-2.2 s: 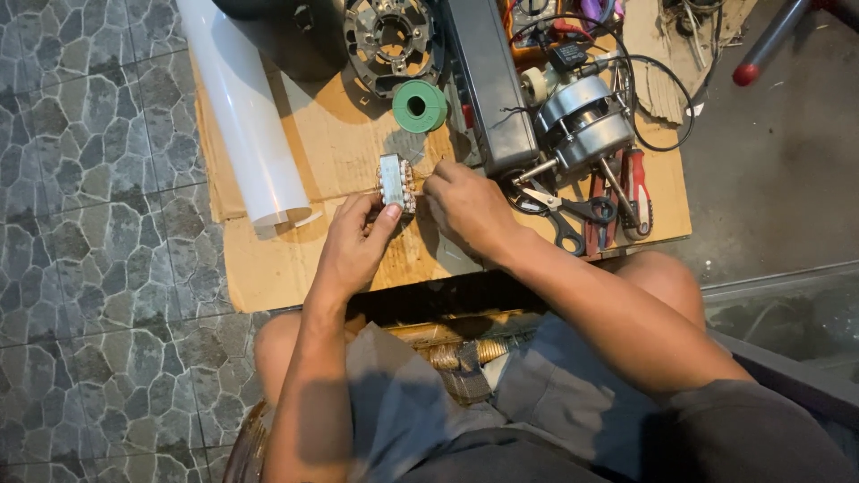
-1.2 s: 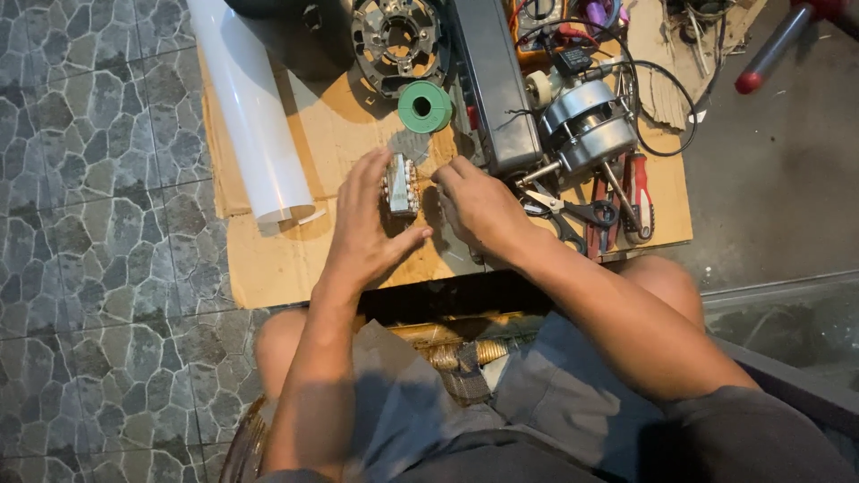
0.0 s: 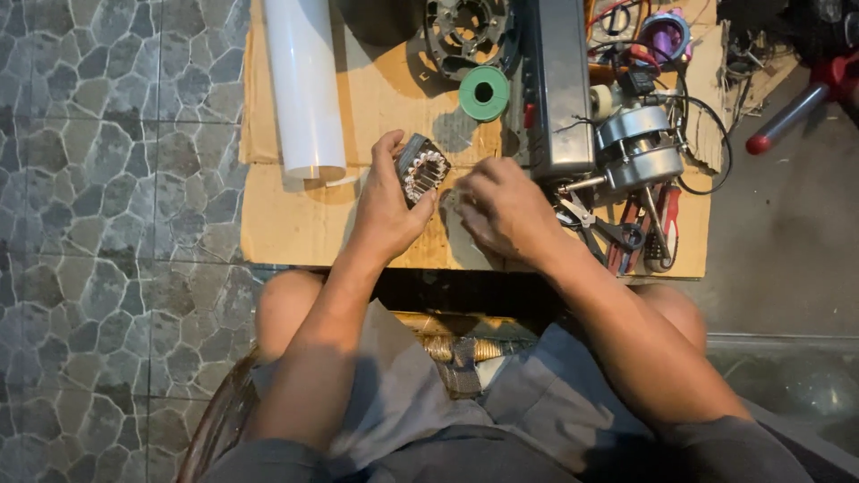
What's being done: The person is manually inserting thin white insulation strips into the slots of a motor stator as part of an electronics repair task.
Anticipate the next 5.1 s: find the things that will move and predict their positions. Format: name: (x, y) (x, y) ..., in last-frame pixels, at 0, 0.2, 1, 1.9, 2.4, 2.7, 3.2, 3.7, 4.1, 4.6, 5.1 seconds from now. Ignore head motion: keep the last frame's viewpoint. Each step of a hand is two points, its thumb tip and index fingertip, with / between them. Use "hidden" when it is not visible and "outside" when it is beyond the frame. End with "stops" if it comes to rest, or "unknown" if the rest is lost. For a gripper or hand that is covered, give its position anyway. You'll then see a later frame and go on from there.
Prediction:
motor stator with copper windings: (421, 169) (421, 169) (421, 172) (425, 173) (426, 173) (426, 172) (428, 172) (431, 175) (435, 180) (418, 183) (418, 183)
thin metal pick tool: hidden (495, 166) (448, 191) (453, 197) (452, 196) (451, 195) (448, 192) (488, 154) stops
left hand: (432, 192)/(399, 132) (429, 192)/(397, 137) (436, 194)/(394, 141) (435, 193)/(400, 141) (436, 195)/(401, 145) (438, 194)/(403, 144) (439, 197)/(406, 146) (442, 198)/(412, 147) (448, 213)/(416, 150) (421, 211)/(399, 157) (421, 210)/(403, 159)
right hand: (460, 207)/(460, 194) (495, 214)/(498, 195) (471, 211)/(458, 191) (469, 215)/(456, 193) (468, 213)/(453, 193) (468, 214)/(452, 192) (468, 213)/(455, 197) (485, 198)/(485, 171) (460, 208)/(460, 190) (471, 200)/(461, 191) (458, 203)/(448, 190)

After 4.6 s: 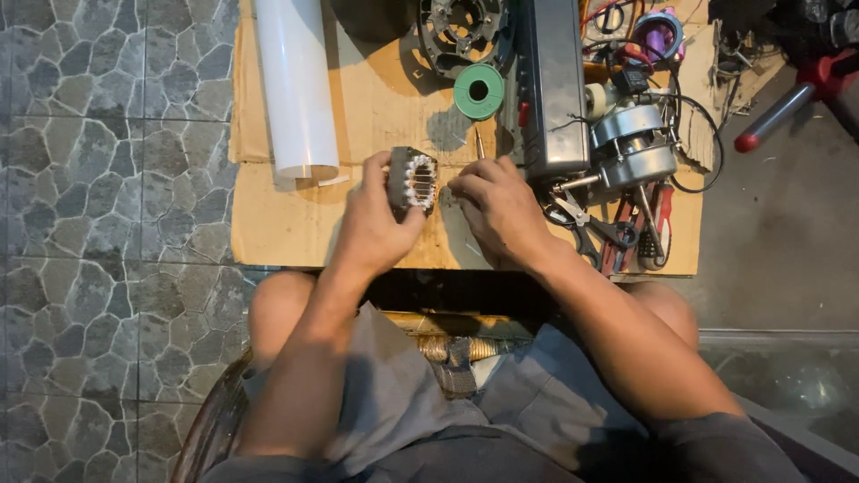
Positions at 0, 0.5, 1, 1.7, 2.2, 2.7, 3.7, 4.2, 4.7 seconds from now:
left hand: (415, 212)/(393, 156) (416, 210)/(397, 158) (421, 211)/(398, 157) (419, 211)/(397, 158) (410, 200)/(401, 147) (406, 197)/(399, 142) (416, 205)/(383, 156) (404, 203)/(383, 159) (399, 199)/(383, 143)
right hand: (466, 199)/(455, 191) (452, 203)/(442, 189) (451, 203)/(441, 190) (449, 208)/(446, 205) (453, 208)/(443, 196) (446, 218)/(435, 203) (453, 228)/(439, 188) (448, 233)/(431, 196) (441, 232)/(426, 196)

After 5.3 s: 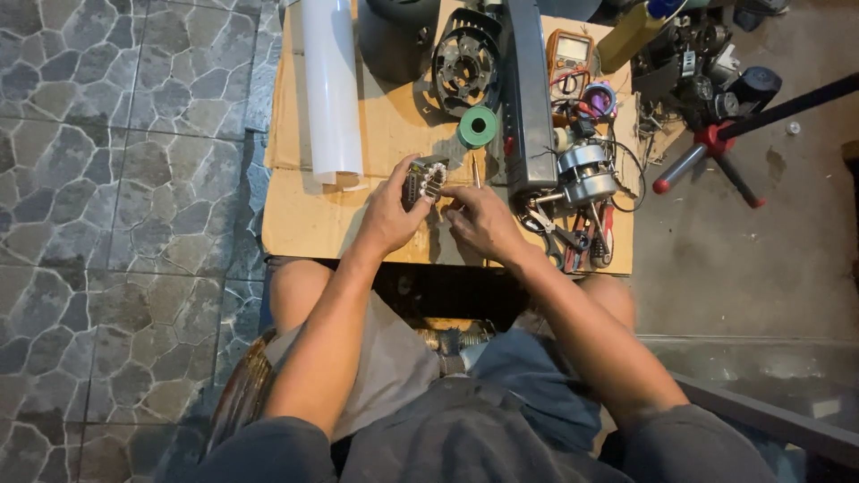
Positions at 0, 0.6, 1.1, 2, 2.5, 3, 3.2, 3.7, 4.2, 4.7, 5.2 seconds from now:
motor stator with copper windings: (425, 181) (425, 182) (431, 185) (433, 186) (434, 185) (434, 184) (434, 184) (433, 183) (443, 191) (448, 192) (460, 194)
thin metal pick tool: (475, 172) (475, 172) (475, 184) (444, 197) (445, 196) (445, 195) (445, 195) (443, 191) hidden hidden hidden
left hand: (434, 200)/(421, 153) (427, 194)/(418, 150) (437, 204)/(427, 156) (434, 200)/(431, 148) (433, 198)/(429, 148) (433, 198)/(428, 148) (433, 199)/(429, 148) (433, 201)/(428, 151) (446, 214)/(441, 162) (424, 195)/(426, 179) (436, 202)/(438, 191)
right hand: (450, 214)/(439, 192) (444, 223)/(433, 191) (470, 223)/(486, 200) (459, 217)/(451, 202) (460, 215)/(451, 198) (461, 216)/(450, 197) (460, 216)/(450, 199) (458, 214)/(448, 198) (470, 187)/(471, 166) (458, 205)/(463, 171) (462, 204)/(474, 171)

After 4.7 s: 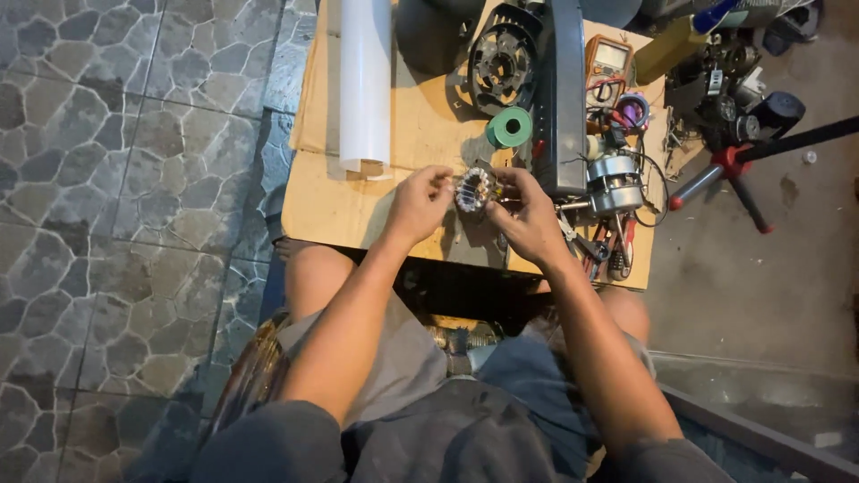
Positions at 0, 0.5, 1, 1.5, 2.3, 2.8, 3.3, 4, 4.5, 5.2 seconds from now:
motor stator with copper windings: (476, 189) (487, 192) (487, 192) (483, 189) (480, 186) (484, 180) (461, 184) (454, 176) (458, 178) (462, 181)
left hand: (448, 190)/(451, 174) (460, 198)/(463, 187) (458, 197)/(461, 185) (459, 196)/(465, 186) (451, 191)/(450, 187) (466, 186)/(471, 173) (462, 206)/(453, 168) (462, 189)/(438, 161) (464, 197)/(444, 162) (460, 207)/(448, 166)
right hand: (486, 203)/(493, 170) (490, 203)/(505, 170) (487, 201)/(503, 169) (481, 200)/(499, 170) (478, 194)/(494, 165) (476, 187)/(495, 164) (512, 195)/(499, 175) (480, 222)/(475, 215) (483, 211)/(482, 205) (477, 202)/(477, 195)

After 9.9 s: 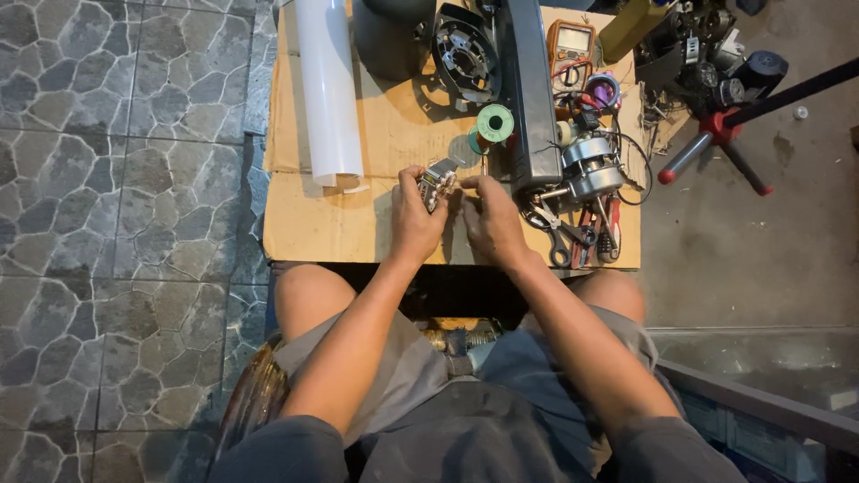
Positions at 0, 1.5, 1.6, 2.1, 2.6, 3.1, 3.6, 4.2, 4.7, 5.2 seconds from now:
motor stator with copper windings: (435, 184) (432, 184) (433, 184) (433, 185) (434, 184) (450, 196) (449, 202) (431, 183) stops
small white insulation strip: hidden hidden hidden hidden hidden (429, 171) (444, 182) (459, 194) (448, 196) (445, 193)
left hand: (445, 202)/(423, 173) (437, 205)/(418, 170) (435, 204)/(415, 168) (439, 204)/(415, 171) (436, 211)/(419, 176) (437, 221)/(438, 190) (437, 215)/(435, 190) (443, 204)/(415, 173) (441, 199)/(414, 169) (438, 197)/(412, 167)
right hand: (462, 203)/(461, 183) (458, 202)/(451, 190) (459, 202)/(451, 194) (451, 204)/(447, 196) (453, 203)/(444, 198) (453, 145)/(441, 131) (428, 174)/(426, 174) (465, 201)/(461, 193) (452, 199)/(453, 194) (451, 196)/(451, 194)

